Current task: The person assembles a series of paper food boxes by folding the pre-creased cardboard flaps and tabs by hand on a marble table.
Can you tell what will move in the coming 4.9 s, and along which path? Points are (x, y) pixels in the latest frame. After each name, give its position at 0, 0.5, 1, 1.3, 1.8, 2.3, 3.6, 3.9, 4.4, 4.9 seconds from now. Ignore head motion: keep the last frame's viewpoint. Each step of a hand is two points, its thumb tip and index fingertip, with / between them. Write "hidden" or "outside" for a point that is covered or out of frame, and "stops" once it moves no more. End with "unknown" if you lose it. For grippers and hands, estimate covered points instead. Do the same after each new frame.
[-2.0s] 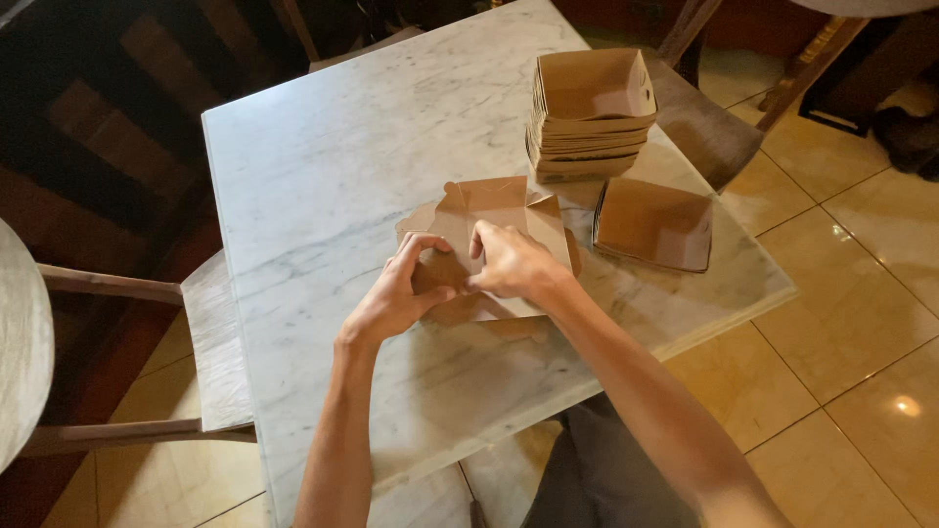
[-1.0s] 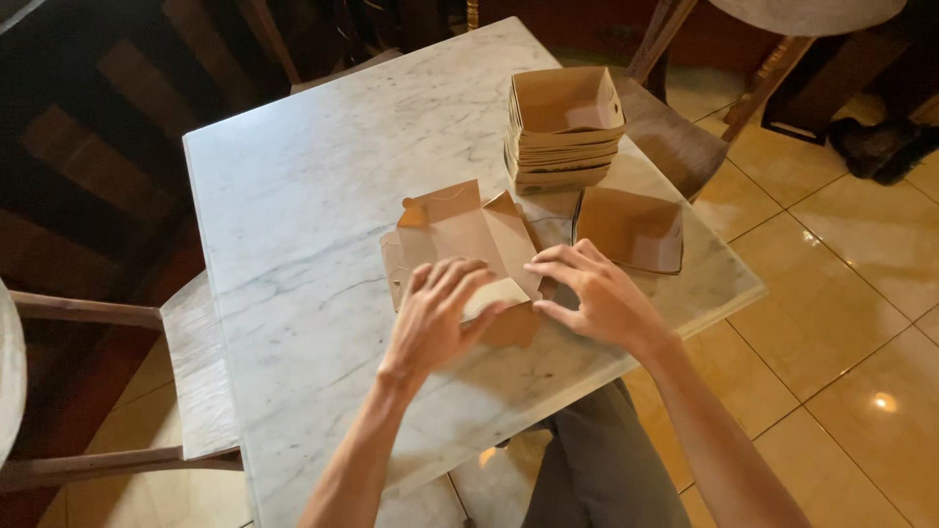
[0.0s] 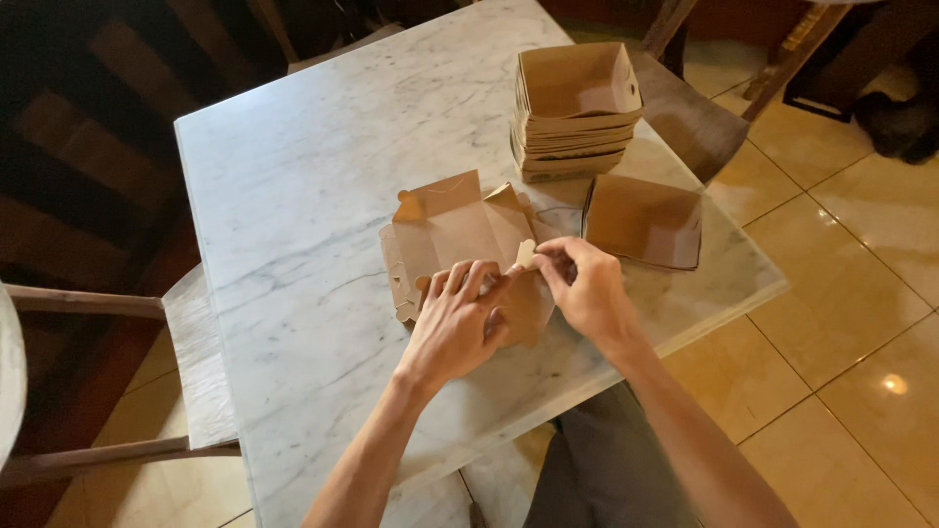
brown kraft paper food box: (464, 243) (463, 241) (467, 244) (465, 240) (466, 236) (464, 232) (481, 237) (484, 253) (471, 241) (465, 243)
left hand: (499, 324)/(511, 287) (500, 322)/(512, 290) (493, 331)/(503, 279) (480, 283)/(479, 271) (480, 282)/(481, 271) (480, 275)/(482, 274) (482, 295)/(491, 294) (450, 303)/(466, 288) (452, 295)/(458, 263) (479, 299)/(463, 302)
right hand: (537, 258)/(536, 253) (535, 266)/(536, 261) (536, 269)/(529, 249) (541, 286)/(535, 278) (511, 281)/(514, 276) (503, 287)/(508, 278) (542, 272)/(527, 265) (564, 276)/(543, 263) (570, 286)/(544, 255) (511, 286)/(500, 287)

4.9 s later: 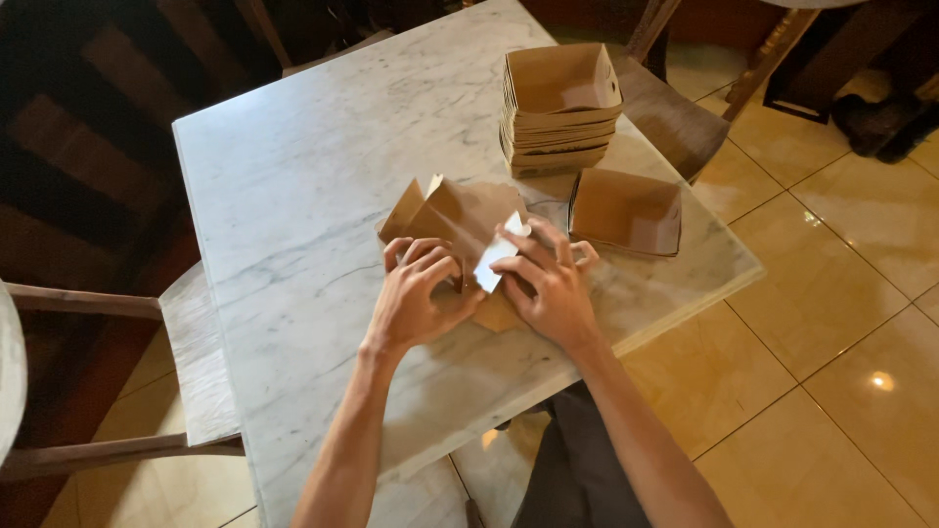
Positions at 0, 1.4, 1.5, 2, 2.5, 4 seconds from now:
brown kraft paper food box: (458, 232) (454, 213) (455, 214) (449, 213) (451, 212) (463, 217)
left hand: (472, 284)/(457, 287) (444, 265)/(432, 265) (444, 266)/(432, 266) (445, 270)/(432, 270) (446, 261)/(429, 257) (440, 281)/(423, 272)
right hand: (503, 272)/(492, 273) (466, 242)/(445, 244) (470, 242)/(443, 241) (471, 243)/(443, 242) (468, 246)/(459, 248) (467, 277)/(449, 273)

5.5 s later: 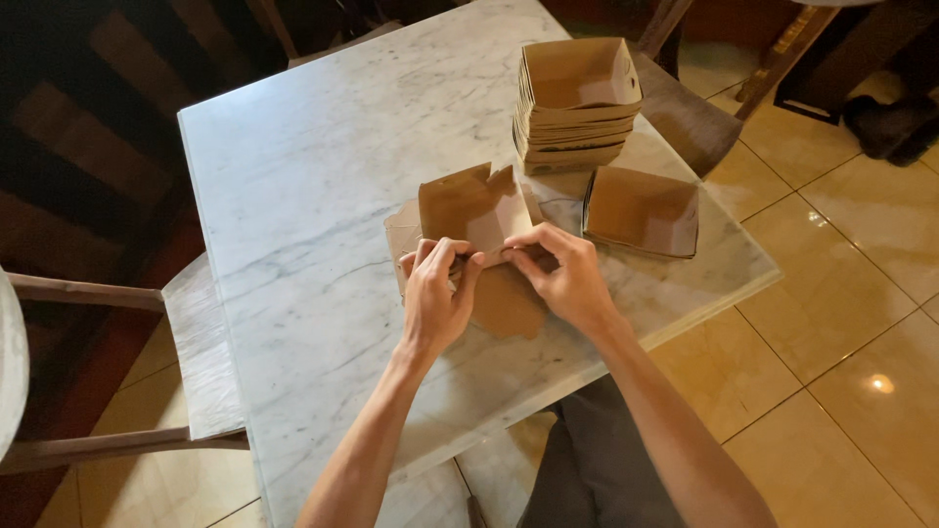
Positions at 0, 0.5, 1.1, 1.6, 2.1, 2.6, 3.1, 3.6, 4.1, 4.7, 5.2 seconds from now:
left hand: (482, 256)/(477, 258) (489, 258)/(485, 262) (488, 259)/(482, 262) (490, 267)/(487, 261) (480, 281)/(478, 281) (479, 290)/(486, 265) (443, 278)/(461, 272) (478, 289)/(475, 269) (477, 290)/(474, 285) (464, 265)/(456, 249) (475, 266)/(463, 273)
right hand: (506, 254)/(506, 244) (511, 269)/(506, 266) (499, 267)/(494, 243) (501, 276)/(501, 247) (539, 275)/(500, 239) (554, 240)/(510, 209) (525, 293)/(507, 277) (502, 266)/(496, 259) (494, 253)/(495, 241) (491, 248)/(492, 248) (488, 250)/(494, 257)

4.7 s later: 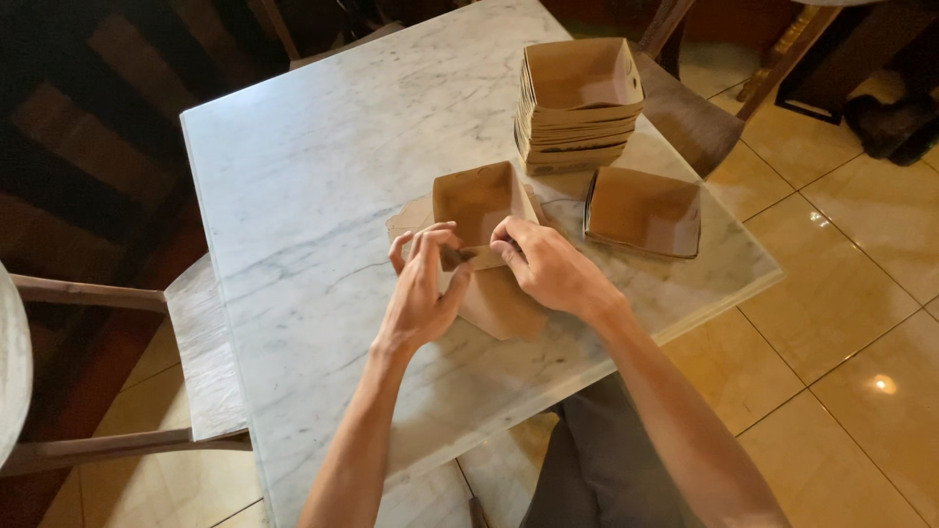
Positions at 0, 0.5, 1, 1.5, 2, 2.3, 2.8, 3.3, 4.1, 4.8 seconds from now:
brown kraft paper food box: (480, 210) (483, 208) (481, 209) (482, 209) (478, 210) (477, 214) (482, 216) (483, 207) (646, 209) (641, 209)
left hand: (468, 265)/(460, 249) (479, 267)/(467, 273) (473, 273)/(462, 273) (474, 271)/(461, 274) (471, 259)/(451, 256) (477, 284)/(451, 244) (477, 294)/(475, 264) (429, 264)/(436, 265) (465, 289)/(475, 252) (475, 283)/(472, 252)
right hand: (495, 248)/(496, 249) (492, 250)/(497, 258) (493, 251)/(500, 261) (484, 248)/(491, 259) (490, 249)/(486, 247) (487, 278)/(483, 268) (508, 273)/(493, 273) (453, 239)/(491, 197) (657, 258)/(628, 194) (600, 225)/(596, 181)

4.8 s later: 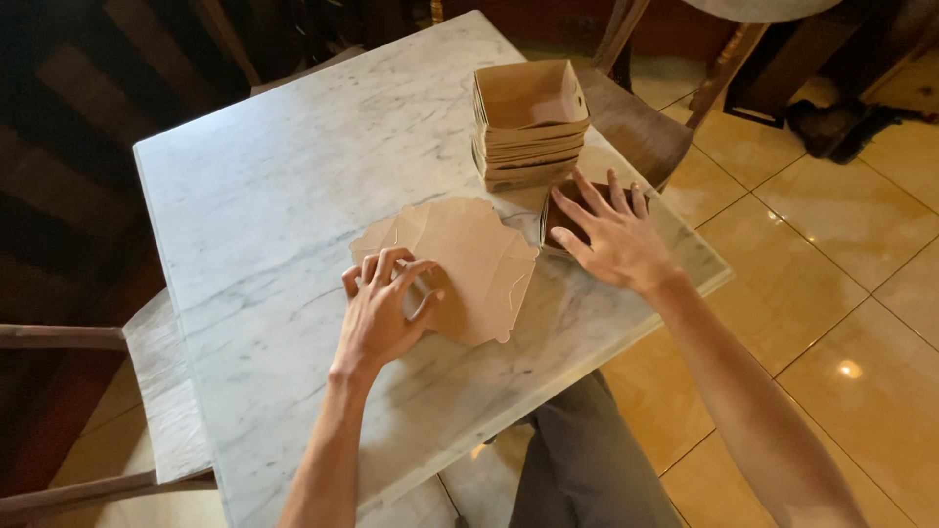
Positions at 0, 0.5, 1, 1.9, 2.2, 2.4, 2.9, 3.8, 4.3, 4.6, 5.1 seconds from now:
flat pre-creased cardboard box blank: (452, 267) (442, 263) (440, 255) (436, 246) (442, 256) (437, 254) (438, 246) (429, 245) (437, 244) stops
left hand: (437, 299)/(433, 269) (395, 278)/(413, 267) (422, 313)/(425, 286) (415, 289)/(414, 279) (430, 318)/(427, 297) (434, 309)/(429, 294) (420, 273)/(415, 272) (430, 285)/(425, 268) (432, 284)/(425, 267) (435, 285)/(417, 259) (438, 305)/(443, 279)
right hand: (554, 235)/(549, 194) (476, 358)/(462, 294) (495, 290)/(495, 287) (505, 273)/(489, 261) (485, 303)/(477, 289) (479, 297)/(475, 283) (481, 268)/(466, 256) (437, 282)/(439, 259) (475, 277)/(473, 266) (491, 277)/(491, 250) (482, 299)/(479, 292)

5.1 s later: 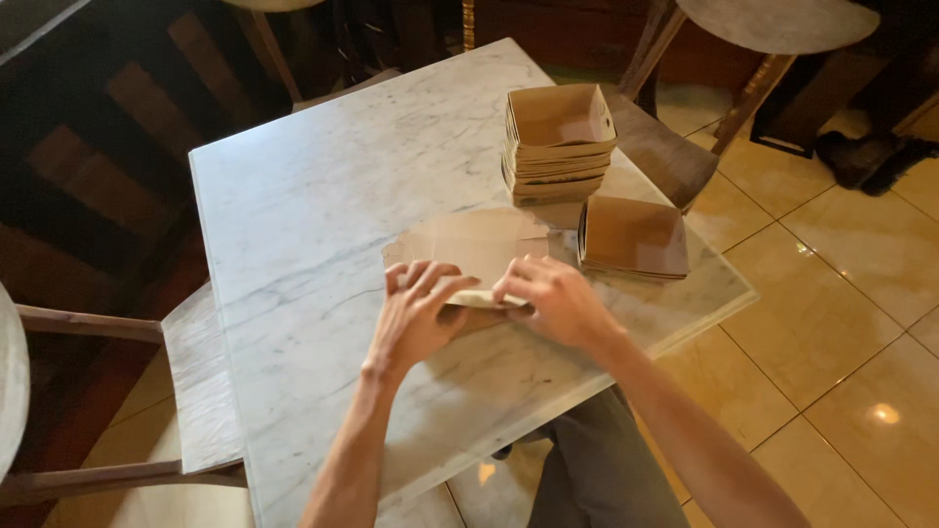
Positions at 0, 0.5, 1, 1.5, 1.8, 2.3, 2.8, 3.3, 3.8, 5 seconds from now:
left hand: (466, 312)/(472, 286) (423, 307)/(440, 293) (428, 304)/(437, 317) (466, 303)/(459, 286) (467, 308)/(466, 296) (468, 307)/(465, 295) (449, 354)/(445, 312) (434, 305)/(430, 304) (431, 305)/(433, 295) (443, 318)/(449, 301)
right hand: (509, 308)/(506, 301) (510, 310)/(503, 308) (501, 306)/(501, 308) (490, 294)/(495, 279) (478, 301)/(488, 281) (515, 303)/(513, 269) (499, 307)/(513, 316) (470, 318)/(468, 309) (443, 310)/(457, 305) (460, 309)/(465, 297)

